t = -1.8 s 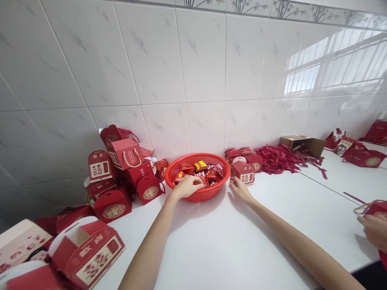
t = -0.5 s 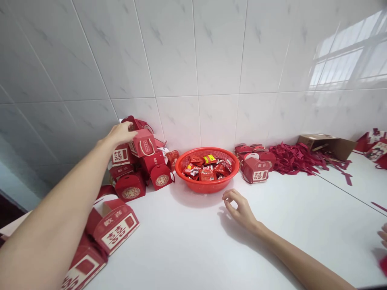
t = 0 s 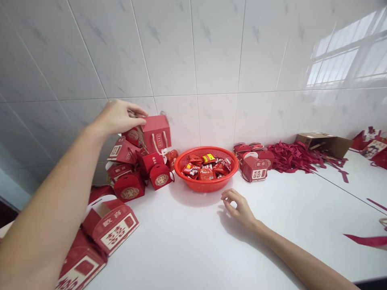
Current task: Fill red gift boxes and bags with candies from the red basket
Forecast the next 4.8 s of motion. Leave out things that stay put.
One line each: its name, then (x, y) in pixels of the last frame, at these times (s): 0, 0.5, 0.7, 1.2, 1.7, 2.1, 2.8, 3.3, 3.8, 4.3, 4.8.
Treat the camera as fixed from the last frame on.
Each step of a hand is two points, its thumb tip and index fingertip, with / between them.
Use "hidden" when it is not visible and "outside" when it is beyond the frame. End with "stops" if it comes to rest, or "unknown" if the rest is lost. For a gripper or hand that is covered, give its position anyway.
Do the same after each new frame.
pinkish-red gift box with rope handles: (156, 134) (219, 185) (224, 194) (220, 219) (219, 221) (218, 218) (216, 212) stops
left hand: (148, 119)/(143, 116) (206, 189)/(207, 199) (209, 200)/(213, 210) (209, 211)/(209, 217) (211, 228)/(208, 219) (208, 231)/(214, 208) (201, 216)/(207, 203) (197, 182)/(201, 180) (199, 185)/(200, 183) (206, 181)/(203, 179) (210, 161)/(207, 161)
right hand: (226, 200)/(223, 202) (236, 186)/(229, 179) (241, 189)/(234, 172) (233, 209)/(229, 218) (232, 219)/(220, 211) (234, 221)/(223, 187) (230, 207)/(225, 188) (240, 184)/(235, 182) (237, 186)/(235, 186) (238, 183)/(236, 184) (214, 161)/(215, 157)

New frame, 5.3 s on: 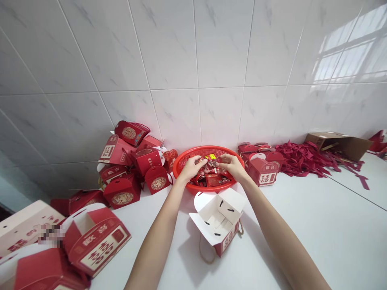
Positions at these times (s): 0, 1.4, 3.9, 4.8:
handful of red wrapped candies: hidden (216, 167) (224, 159) (221, 159)
left hand: (210, 159)/(206, 162) (213, 167)/(211, 153) unknown
right hand: (214, 164)/(218, 160) (213, 167)/(216, 166) (222, 155)/(225, 155) (219, 156)/(220, 156)

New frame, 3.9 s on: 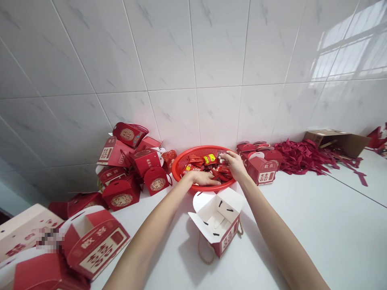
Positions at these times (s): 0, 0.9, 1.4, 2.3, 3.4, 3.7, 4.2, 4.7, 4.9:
handful of red wrapped candies: (223, 160) (220, 160) (217, 162) (219, 160) (220, 161) (219, 161) (223, 162) (222, 161) (215, 158)

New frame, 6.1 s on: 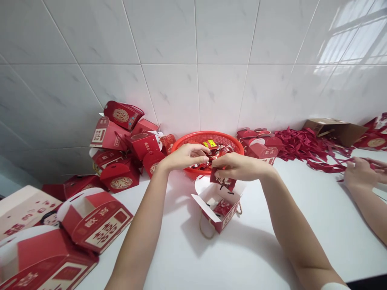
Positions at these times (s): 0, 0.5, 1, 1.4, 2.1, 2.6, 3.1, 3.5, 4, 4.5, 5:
pinkish-red gift box with rope handles: (218, 205) (218, 205) (218, 205) (218, 205) (219, 207) (221, 210) (222, 209) (224, 204) (230, 198) (257, 164) (255, 154)
handful of red wrapped candies: (224, 179) (219, 208) (219, 208) (219, 208) (219, 208) hidden hidden hidden hidden hidden hidden
left hand: (211, 159)/(212, 154) (208, 162)/(208, 156) (207, 167)/(206, 163) (207, 165)/(207, 162) (199, 204)/(199, 190) (209, 199)/(210, 171) (220, 197)/(212, 205) (226, 201)/(217, 197) (232, 198)/(228, 188) (219, 176)/(219, 171) (219, 180)/(217, 173)
right hand: (218, 173)/(226, 176) (216, 177)/(217, 178) (224, 165)/(223, 165) (231, 192)/(224, 178) (242, 209)/(242, 202) (233, 222)/(223, 204) (227, 207)/(224, 187) (228, 200)/(228, 181) (228, 202)/(226, 180) (255, 162)/(264, 151) (251, 153)/(262, 145)

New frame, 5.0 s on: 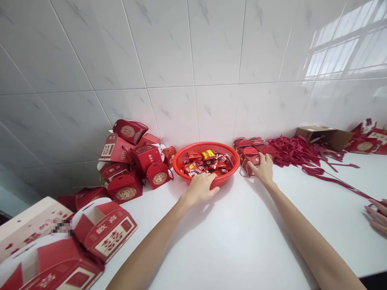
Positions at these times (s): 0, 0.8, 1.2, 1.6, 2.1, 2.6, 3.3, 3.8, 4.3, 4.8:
dark red gift box: (148, 158) (149, 155) (164, 151) (180, 147) (224, 206) (218, 213) (224, 199) (223, 215) (222, 214) (224, 218)
left hand: (218, 187)/(216, 180) (165, 147)/(159, 140) unknown
right hand: (248, 160)/(257, 153) (248, 173)/(253, 160) (243, 180)/(244, 167) (241, 180)/(241, 168) (240, 193)/(227, 179) (235, 198)/(226, 183) (238, 190)/(235, 179) (232, 195)/(230, 200) (231, 193)/(229, 198) (240, 216)/(229, 197)

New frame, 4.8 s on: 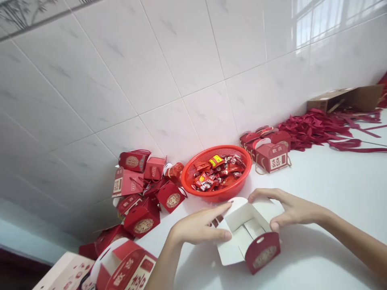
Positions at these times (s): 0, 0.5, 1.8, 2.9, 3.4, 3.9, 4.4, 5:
dark red gift box: (251, 236) (252, 233) (242, 220) (242, 225) (241, 225) (241, 221) stops
left hand: (235, 240)/(237, 202) (236, 234)/(239, 203) (227, 226)/(223, 201) (228, 226)/(225, 202) (226, 219)/(224, 202) (215, 193)/(212, 195) (223, 193)/(225, 192) (223, 186)/(225, 186)
right hand: (269, 232)/(250, 207) (279, 240)/(246, 197) (263, 215)/(249, 191) (260, 218)/(253, 195) (257, 202)/(246, 185) (262, 188)/(269, 195) (273, 210)/(278, 214) (264, 215)/(274, 213)

